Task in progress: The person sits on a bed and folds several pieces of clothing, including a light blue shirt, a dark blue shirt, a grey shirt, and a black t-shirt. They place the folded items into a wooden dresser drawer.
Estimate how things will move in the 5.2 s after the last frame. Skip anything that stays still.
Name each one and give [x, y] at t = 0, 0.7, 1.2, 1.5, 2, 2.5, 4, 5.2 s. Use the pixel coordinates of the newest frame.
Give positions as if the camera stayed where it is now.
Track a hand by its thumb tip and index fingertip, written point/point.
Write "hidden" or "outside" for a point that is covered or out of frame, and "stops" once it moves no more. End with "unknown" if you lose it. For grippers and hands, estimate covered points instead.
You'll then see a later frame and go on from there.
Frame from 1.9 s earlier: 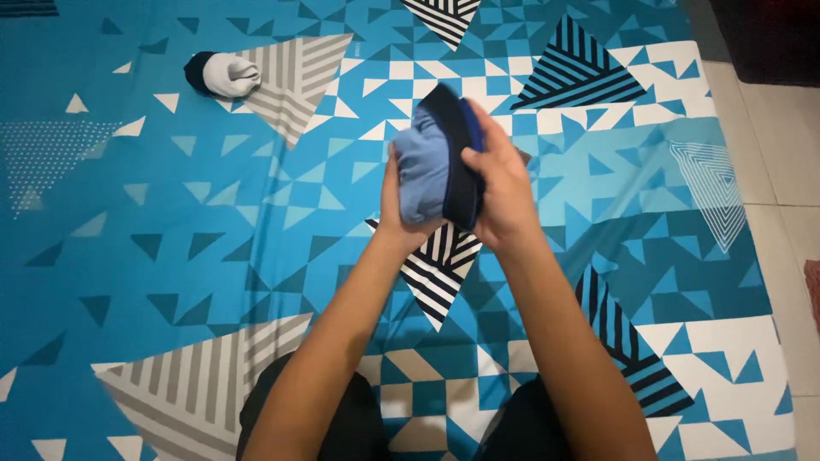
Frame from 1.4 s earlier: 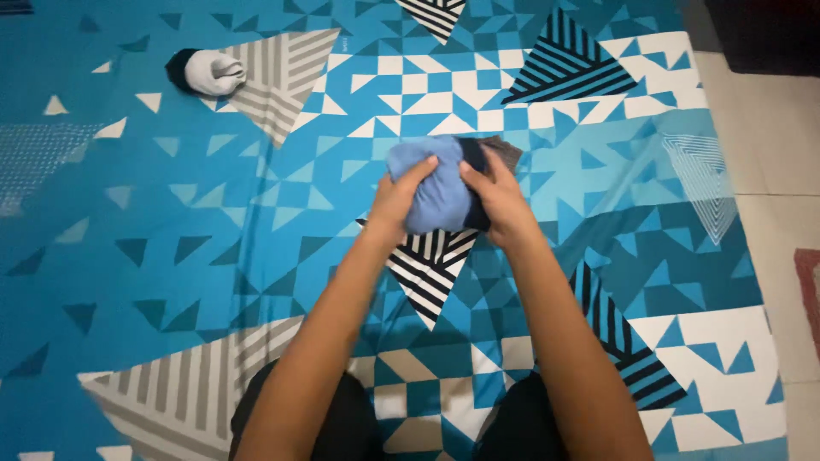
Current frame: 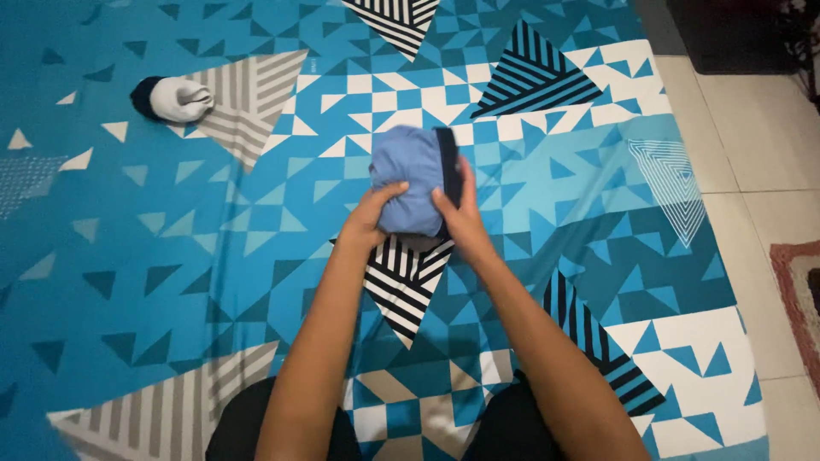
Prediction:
light blue garment with dark waistband: [414, 179] [460, 158] [352, 168] [269, 172] [254, 170] [329, 199] hidden hidden
folded grey garment: [416, 241] [472, 230] [363, 232] [277, 223] [262, 216] [331, 246] hidden hidden
rolled white and black socks: [172, 100] [172, 100] [172, 100] [172, 100] [173, 110] [236, 176] hidden hidden
left hand: [405, 185]/[411, 175] [446, 185]/[433, 153] [298, 165]/[307, 163] [216, 170]/[185, 163] [191, 132]/[173, 112] [233, 191]/[225, 181] unknown
right hand: [426, 198]/[446, 160] [500, 184]/[497, 149] [380, 194]/[383, 161] [297, 188]/[299, 162] [281, 190]/[284, 165] [351, 215]/[355, 193] unknown

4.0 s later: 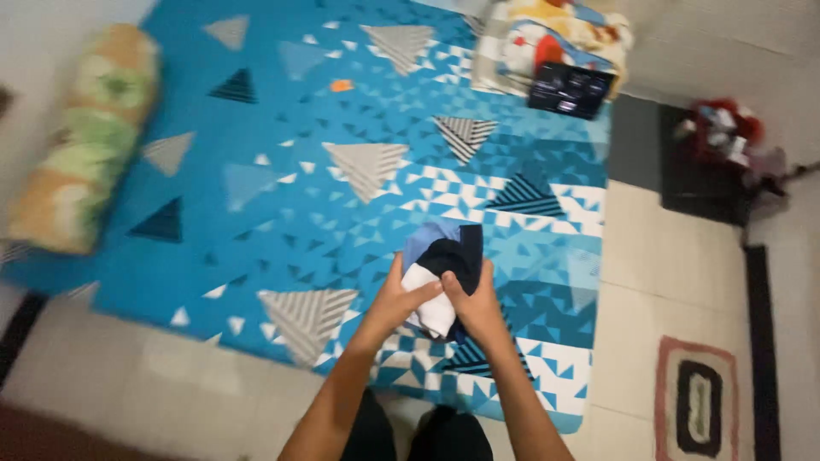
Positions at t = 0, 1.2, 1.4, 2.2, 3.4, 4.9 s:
light blue garment with dark waistband: [442, 243] outside outside hidden hidden hidden
rolled white and black socks: [436, 284] outside outside hidden hidden hidden
left hand: [438, 286]/[419, 246] outside outside outside outside outside
right hand: [445, 273]/[465, 257] outside outside outside unknown

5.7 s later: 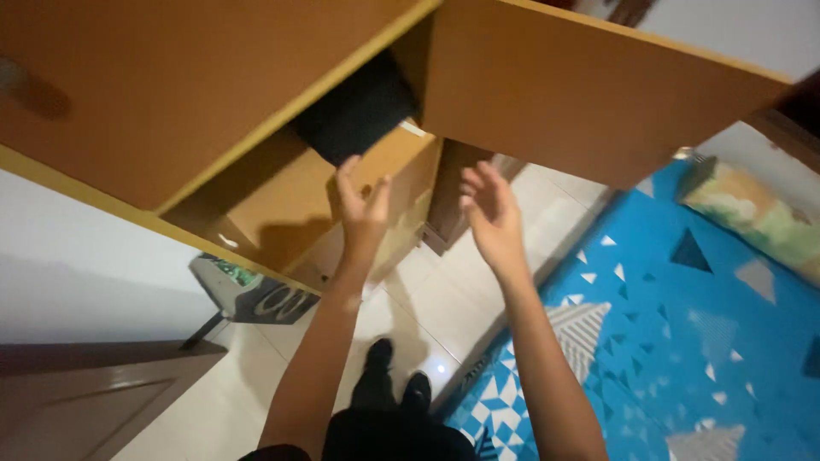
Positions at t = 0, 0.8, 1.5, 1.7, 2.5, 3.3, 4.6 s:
black t-shirt with yellow graphic: [356, 110] [379, 146] [399, 176] [427, 176] [680, 363] outside [700, 389]
folded black shirt with pink star: hidden hidden hidden hidden [550, 265] [728, 389] [718, 386]
left hand: [387, 177]/[358, 160] [336, 153]/[346, 140] [313, 206]/[322, 187] [350, 212]/[358, 192] [623, 336]/[629, 309] [696, 445]/[692, 434] [668, 403]/[654, 387]
right hand: [467, 200]/[481, 166] [393, 114]/[388, 112] [442, 215]/[426, 195] [509, 235]/[498, 213] outside outside [676, 428]/[663, 429]

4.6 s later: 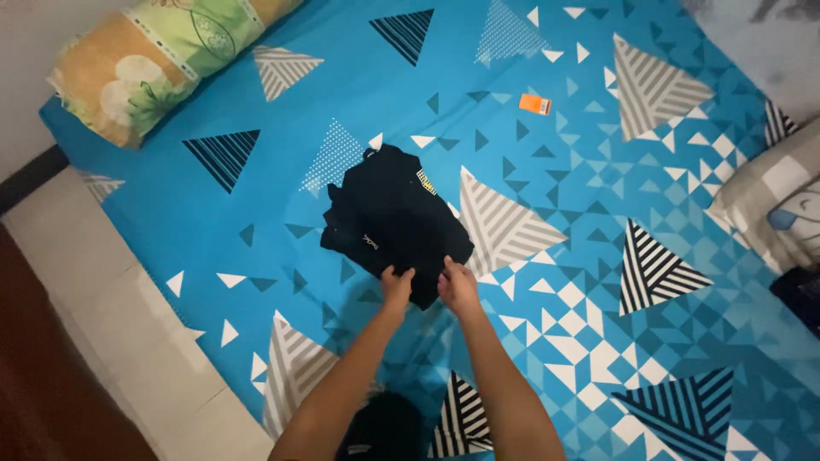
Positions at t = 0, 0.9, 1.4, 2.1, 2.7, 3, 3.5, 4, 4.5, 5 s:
black t-shirt with yellow graphic: [400, 220] [516, 315] outside outside outside outside outside outside outside outside
left hand: [416, 263]/[400, 258] [538, 381]/[547, 351] outside outside outside outside outside outside outside outside
right hand: [448, 255]/[449, 265] [563, 423]/[627, 403] outside outside outside outside outside outside outside outside

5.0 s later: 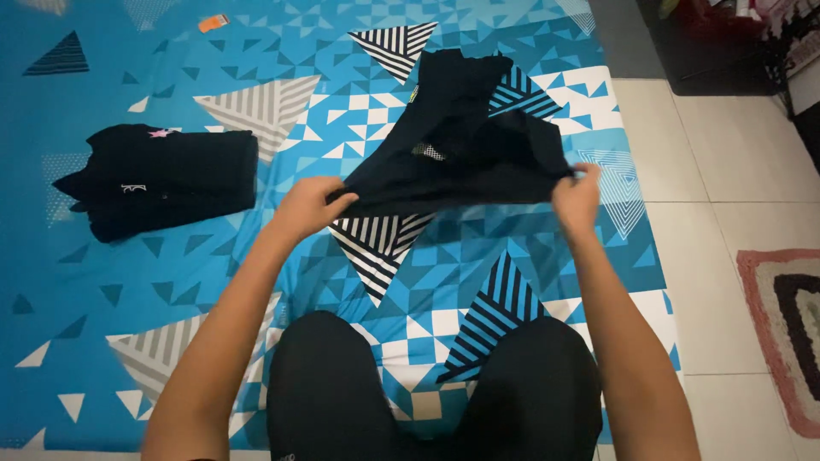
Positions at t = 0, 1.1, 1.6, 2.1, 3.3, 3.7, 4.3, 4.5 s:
black t-shirt with yellow graphic: [455, 143] [431, 156] [455, 198] [445, 24] [409, 143] outside [416, 130] [411, 127]
left hand: [358, 198]/[341, 199] [300, 173]/[307, 150] [313, 245]/[319, 222] [227, 27]/[226, 19] [235, 101]/[239, 93] unknown
right hand: [566, 176]/[577, 162] [525, 163]/[517, 146] [579, 246]/[569, 227] [617, 93]/[621, 56] [553, 193]/[536, 171] [648, 13]/outside [536, 213]/[541, 202] [506, 217]/[513, 196]

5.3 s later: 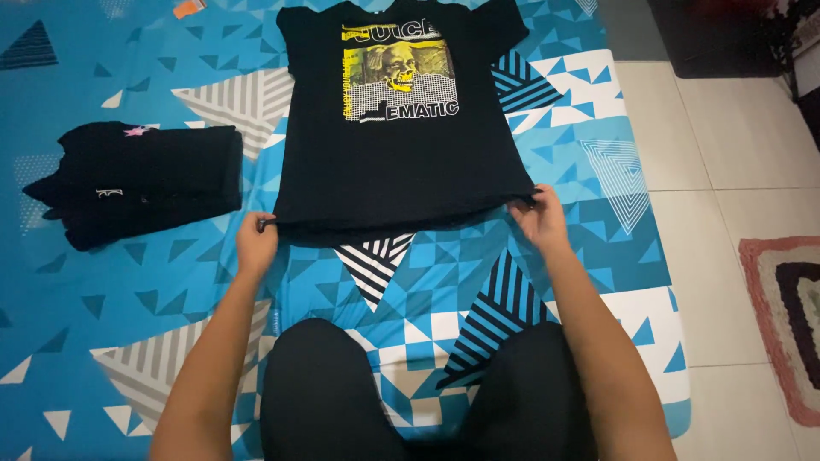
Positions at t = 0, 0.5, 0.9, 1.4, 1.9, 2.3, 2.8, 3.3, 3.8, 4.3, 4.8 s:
left hand: [273, 219]/[272, 217] [266, 214]/[269, 213] [274, 232]/[277, 227] [288, 232]/[284, 226] [271, 229]/[266, 224] [272, 230]/[269, 221] [276, 251]/[279, 236] [420, 177]/[414, 160] [523, 137]/[523, 112] [529, 197]/[520, 197] [508, 196]/[499, 199]
right hand: [534, 191]/[535, 185] [536, 202]/[534, 197] [545, 212]/[540, 201] [456, 234]/[462, 203] [490, 211]/[489, 198] [551, 206]/[549, 196] [546, 226]/[540, 212] [530, 159]/[533, 150] [522, 85]/[527, 78] [507, 43]/[510, 39] [514, 29]/[519, 23]

